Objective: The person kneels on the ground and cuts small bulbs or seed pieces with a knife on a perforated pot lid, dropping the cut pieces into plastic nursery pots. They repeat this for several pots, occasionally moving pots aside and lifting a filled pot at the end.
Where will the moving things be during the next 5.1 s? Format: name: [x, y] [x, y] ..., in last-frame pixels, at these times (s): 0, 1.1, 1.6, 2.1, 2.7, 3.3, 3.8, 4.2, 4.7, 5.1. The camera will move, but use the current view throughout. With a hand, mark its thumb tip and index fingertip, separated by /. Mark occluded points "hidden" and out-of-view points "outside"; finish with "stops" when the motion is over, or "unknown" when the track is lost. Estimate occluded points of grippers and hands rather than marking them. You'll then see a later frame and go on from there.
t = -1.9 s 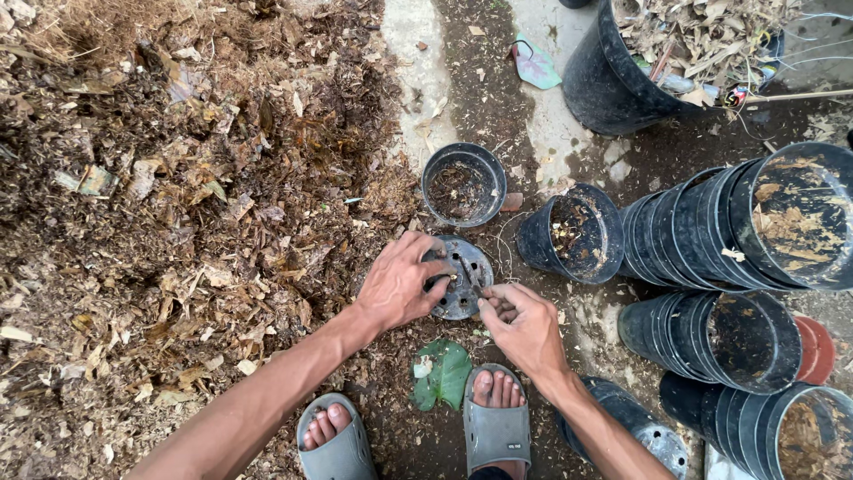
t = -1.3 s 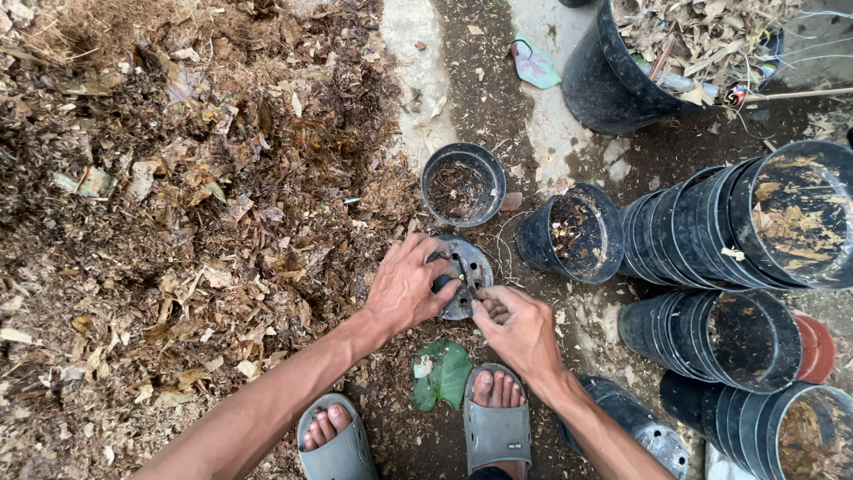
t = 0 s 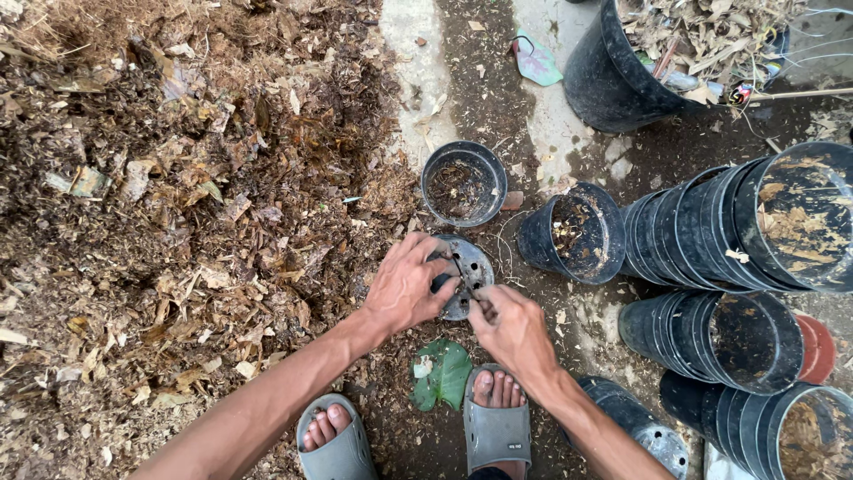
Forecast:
left hand: [450, 284]/[448, 271] [439, 249]/[453, 230] [495, 290]/[526, 253] [419, 266]/[440, 246] [428, 288]/[439, 271] [405, 279]/[426, 258] [398, 268]/[417, 253] [393, 253]/[412, 237] [410, 222]/[433, 195] [424, 209]/[438, 210]
right hand: [480, 306]/[476, 300] [476, 304]/[478, 283] [536, 260]/[508, 256] [653, 224]/[616, 204] [473, 317]/[488, 291] [486, 305]/[481, 279] [471, 305]/[447, 288] [519, 277]/[512, 262] [606, 238]/[605, 221] [491, 213]/[488, 204]

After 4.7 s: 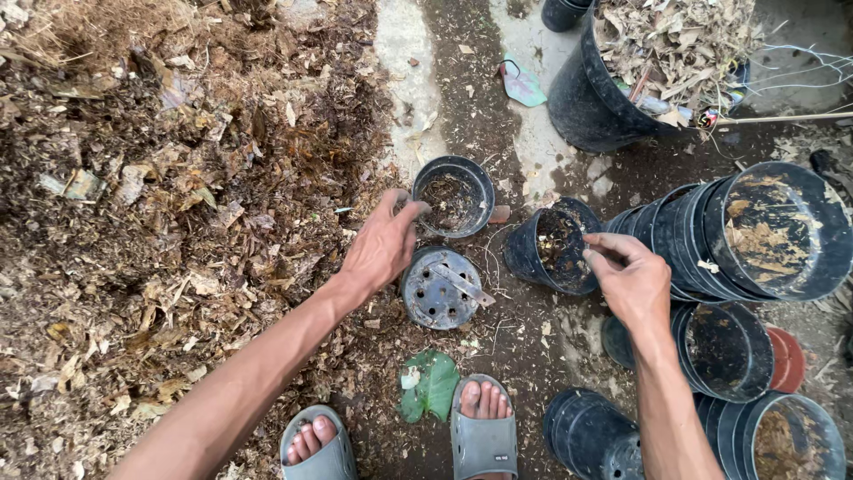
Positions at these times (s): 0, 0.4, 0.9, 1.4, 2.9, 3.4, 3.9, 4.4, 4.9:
left hand: [400, 233]/[423, 207] [414, 221]/[427, 223] [421, 242]/[437, 229] [442, 250]/[443, 209] [463, 259]/[471, 239] [449, 255]/[458, 235] [437, 292]/[443, 271] [447, 308]/[451, 290] [441, 308]/[447, 288]
right hand: [588, 252]/[588, 236] [479, 226]/[476, 218] [465, 196]/[454, 220] [482, 227]/[475, 220] [478, 252]/[465, 248] [513, 228]/[504, 231] [542, 212]/[548, 202] [456, 306]/[456, 291] [518, 288]/[508, 279]

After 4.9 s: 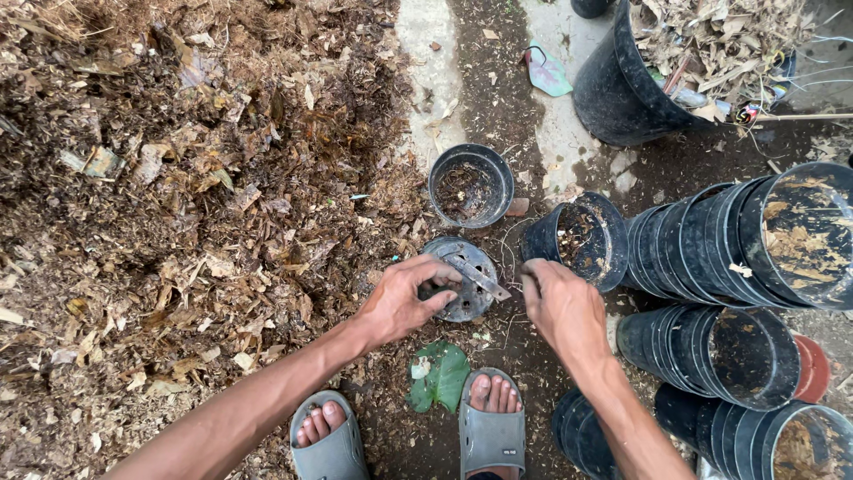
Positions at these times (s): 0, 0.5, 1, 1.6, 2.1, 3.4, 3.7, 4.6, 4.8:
left hand: [454, 300]/[460, 280] [439, 278]/[441, 260] [430, 271]/[430, 254] [439, 295]/[431, 269] [461, 297]/[452, 278] [458, 293]/[452, 279] [451, 296]/[447, 278] stops
right hand: [533, 283]/[522, 273] [493, 294]/[501, 263] [504, 306]/[500, 296] [497, 305]/[501, 293] [490, 311]/[492, 298] [479, 312]/[477, 302] [479, 312]/[479, 305] [494, 325]/[495, 313] [483, 324]/[483, 311]

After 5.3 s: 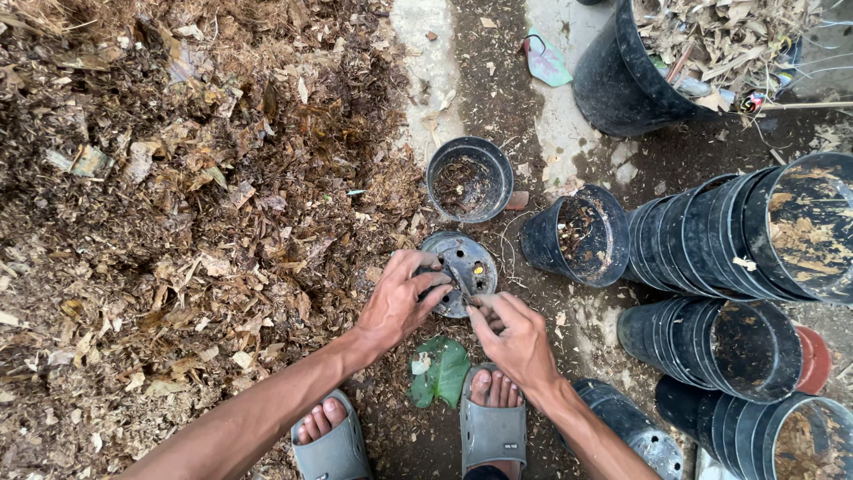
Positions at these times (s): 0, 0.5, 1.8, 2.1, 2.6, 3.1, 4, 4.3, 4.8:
small metal knife blade: [461, 284] [457, 284] [475, 280] [475, 283] [474, 288] [472, 288] [461, 310] stops
left hand: [445, 294]/[443, 276] [445, 295]/[442, 282] [445, 295]/[443, 274] [433, 289]/[440, 269] [436, 308]/[435, 289] [440, 293]/[438, 269] [408, 271]/[435, 252] [404, 269]/[433, 252] [400, 272]/[428, 254]
right hand: [474, 317]/[473, 302] [474, 316]/[471, 306] [484, 307]/[484, 296] [484, 312]/[484, 301] [483, 317]/[483, 306] [480, 321]/[480, 309] [484, 323]/[477, 312] [475, 307]/[468, 302] [454, 294]/[457, 273]

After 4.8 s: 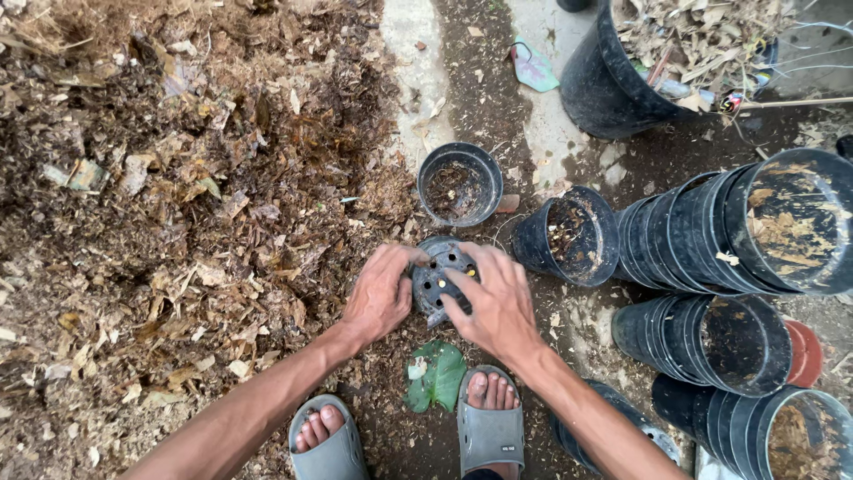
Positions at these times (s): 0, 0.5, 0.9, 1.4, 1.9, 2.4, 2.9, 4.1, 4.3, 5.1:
small metal knife blade: [439, 317] [439, 317] [439, 317] [449, 310] [492, 274] [457, 289] [457, 292] [467, 300] [489, 294] [613, 241]
left hand: [396, 278]/[423, 258] [410, 275]/[425, 260] [456, 295]/[453, 260] [445, 290]/[451, 263] [443, 298]/[452, 266] [440, 295]/[439, 268] [442, 295]/[441, 271] [442, 293]/[427, 267] [472, 290]/[452, 247] [577, 240]/[569, 207]
right hand: [449, 298]/[452, 277] [527, 264]/[528, 254] [586, 248]/[584, 237] [473, 315]/[468, 294] [513, 301]/[511, 288] [471, 317]/[471, 303] [468, 317]/[466, 303] [472, 318]/[472, 304] [492, 308]/[495, 293] [590, 270]/[599, 262]

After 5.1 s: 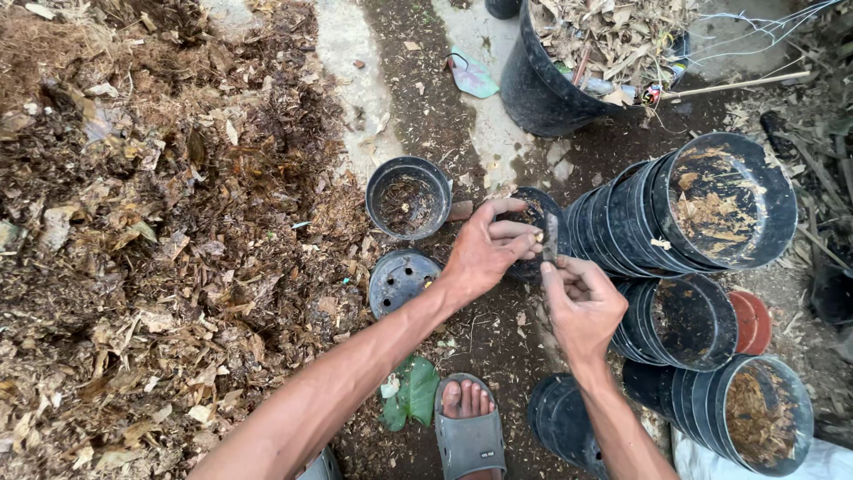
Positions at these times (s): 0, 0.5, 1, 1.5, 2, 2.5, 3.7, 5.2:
small metal knife blade: [550, 240] [557, 238] [577, 234] [572, 234] [554, 240] [467, 275] [425, 304] [545, 232]
small yellow bulb: [428, 283] [428, 283] [428, 283] [428, 283] [428, 283] [428, 283] [414, 303] hidden
left hand: [532, 238]/[522, 207] [544, 239]/[538, 210] [534, 237]/[541, 197] [536, 238]/[547, 199] [455, 240]/[468, 228] [430, 294]/[428, 267] [413, 311]/[405, 297] [501, 235]/[506, 211]
right hand: [548, 266]/[555, 258] [555, 266]/[560, 256] [578, 261]/[573, 252] [577, 260]/[573, 253] [556, 269]/[556, 258] [478, 302]/[481, 290] [438, 332]/[436, 322] [551, 261]/[542, 255]

